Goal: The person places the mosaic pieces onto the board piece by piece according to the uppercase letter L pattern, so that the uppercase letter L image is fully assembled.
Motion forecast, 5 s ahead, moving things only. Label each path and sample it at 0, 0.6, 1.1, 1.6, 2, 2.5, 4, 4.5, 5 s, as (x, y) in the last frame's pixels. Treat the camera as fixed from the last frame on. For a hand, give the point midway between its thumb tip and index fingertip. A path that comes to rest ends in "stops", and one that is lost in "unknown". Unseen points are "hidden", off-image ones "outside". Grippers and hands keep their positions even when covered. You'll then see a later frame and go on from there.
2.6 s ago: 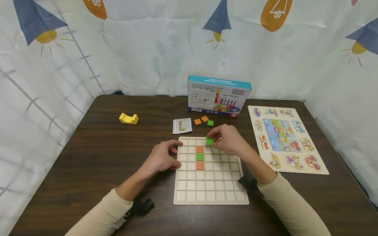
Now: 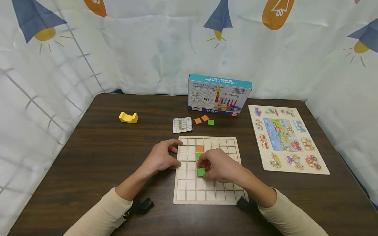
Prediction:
right hand: (195, 176) (195, 177) (195, 177) (195, 178) (195, 178) (197, 169) (194, 122) stops

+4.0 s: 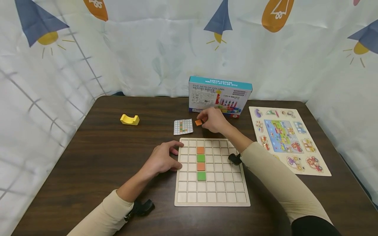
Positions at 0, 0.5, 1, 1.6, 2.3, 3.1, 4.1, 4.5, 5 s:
orange square mosaic tile: (198, 123) (198, 123) (199, 124) (200, 124) (202, 129) (202, 133) (204, 145) (203, 152) (203, 160)
right hand: (194, 123) (193, 123) (193, 124) (195, 125) (197, 129) (197, 135) (198, 147) (199, 154) (198, 162)

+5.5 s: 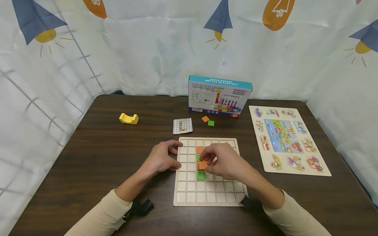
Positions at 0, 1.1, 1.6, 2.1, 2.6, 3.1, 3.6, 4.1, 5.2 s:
orange square mosaic tile: (203, 165) (201, 182) (201, 185) stops
right hand: (197, 168) (196, 186) (196, 189) (196, 189) (196, 181) (201, 156) (207, 133) (206, 125) (206, 125)

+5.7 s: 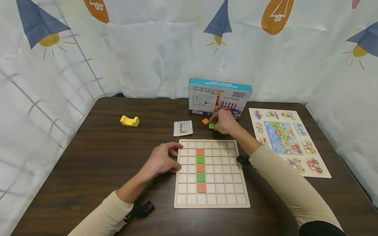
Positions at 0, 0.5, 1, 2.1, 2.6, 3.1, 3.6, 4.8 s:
green square mosaic tile: (211, 126) (211, 128) (211, 130) (210, 140) (211, 147) (212, 156) (213, 165) (213, 184)
right hand: (207, 127) (208, 129) (207, 131) (205, 141) (207, 149) (207, 158) (208, 168) (209, 188)

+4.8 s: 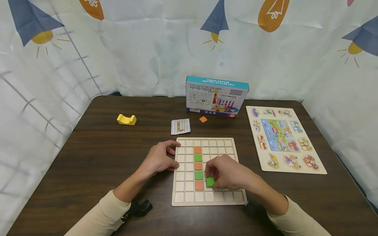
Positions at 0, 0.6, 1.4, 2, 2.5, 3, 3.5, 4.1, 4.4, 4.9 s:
orange square mosaic tile: (203, 119) (203, 119) (203, 119) (203, 119) (203, 119) (203, 119) (202, 121) (204, 122) (206, 122) (208, 125)
right hand: (207, 186) (205, 189) (204, 189) (203, 164) (202, 129) (199, 120) (198, 122) (199, 122) (201, 123) (203, 126)

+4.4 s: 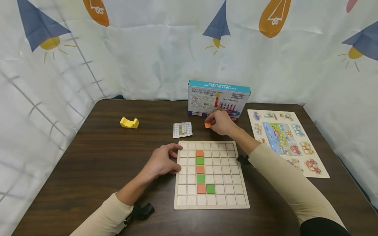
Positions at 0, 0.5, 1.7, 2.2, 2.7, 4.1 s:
orange square mosaic tile: (208, 125) (210, 128) (216, 149) (219, 159) (220, 169) hidden
right hand: (203, 126) (205, 129) (212, 151) (215, 162) (216, 172) unknown

